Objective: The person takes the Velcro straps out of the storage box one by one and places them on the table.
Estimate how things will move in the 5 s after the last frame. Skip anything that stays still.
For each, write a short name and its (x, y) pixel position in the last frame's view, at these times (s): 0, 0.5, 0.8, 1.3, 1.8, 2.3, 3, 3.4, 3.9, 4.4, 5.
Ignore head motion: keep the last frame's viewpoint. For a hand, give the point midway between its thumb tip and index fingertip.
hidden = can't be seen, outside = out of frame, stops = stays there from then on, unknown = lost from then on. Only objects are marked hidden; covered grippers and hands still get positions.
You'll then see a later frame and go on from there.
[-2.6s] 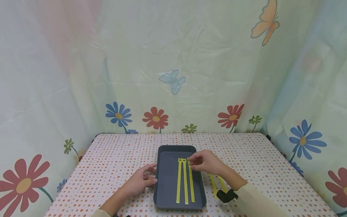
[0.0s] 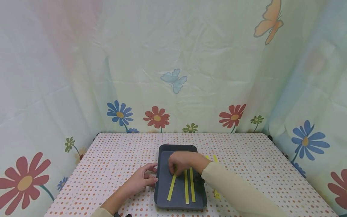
yellow Velcro strap: (174, 178) (172, 178) (172, 177) (173, 177) (175, 176) (177, 176) (180, 175) (184, 174) (186, 171) (188, 168) (195, 167)
right hand: (183, 175) (180, 176) (180, 176) (181, 176) (184, 175) (185, 175) (188, 175) (190, 173) (192, 169) (194, 164) (201, 162)

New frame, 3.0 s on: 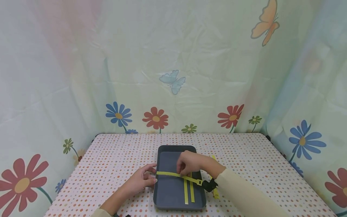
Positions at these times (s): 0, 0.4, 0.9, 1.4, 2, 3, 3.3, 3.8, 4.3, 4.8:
yellow Velcro strap: (179, 175) (183, 174) (185, 171) (187, 168) (195, 168) (210, 169) (215, 168) (222, 171) (227, 173) (228, 174)
right hand: (187, 176) (190, 173) (191, 169) (193, 165) (200, 162) (217, 163) (222, 163) (229, 165) (233, 169) (235, 170)

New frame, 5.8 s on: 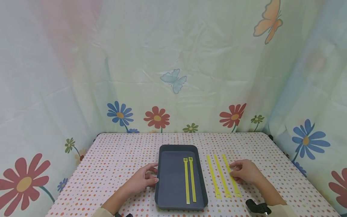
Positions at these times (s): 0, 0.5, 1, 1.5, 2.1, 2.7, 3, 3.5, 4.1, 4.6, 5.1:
right hand: (238, 171) (235, 165) (224, 161) (213, 160) (204, 162) (195, 166) (194, 169) (193, 172) stops

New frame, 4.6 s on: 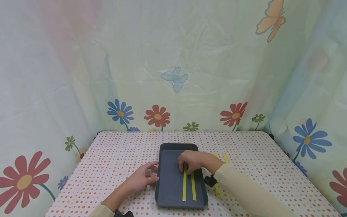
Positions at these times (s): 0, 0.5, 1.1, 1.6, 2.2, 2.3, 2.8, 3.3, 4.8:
yellow Velcro strap: (185, 178) (183, 175) (182, 174) (181, 173) (183, 172) (182, 171) (186, 171) (191, 170) (209, 168)
right hand: (192, 173) (191, 173) (191, 172) (190, 172) (190, 172) (190, 171) (192, 171) (196, 168) (215, 161)

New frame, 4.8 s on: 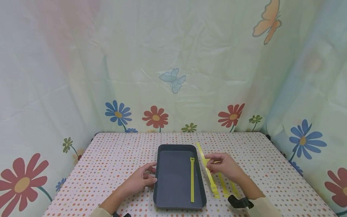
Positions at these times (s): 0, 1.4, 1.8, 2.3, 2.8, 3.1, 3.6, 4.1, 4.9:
yellow Velcro strap: (207, 169) (236, 171) (237, 172) (237, 172) (237, 173) stops
right hand: (213, 162) (242, 166) (244, 167) (244, 169) (244, 170) (244, 171) (245, 171) (238, 166) (217, 162)

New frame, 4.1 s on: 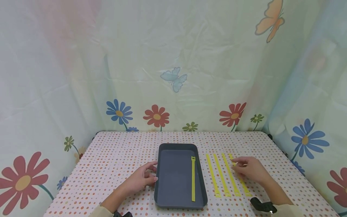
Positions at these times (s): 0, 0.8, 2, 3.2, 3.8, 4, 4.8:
right hand: (239, 165) (218, 162) (200, 171) (200, 176) stops

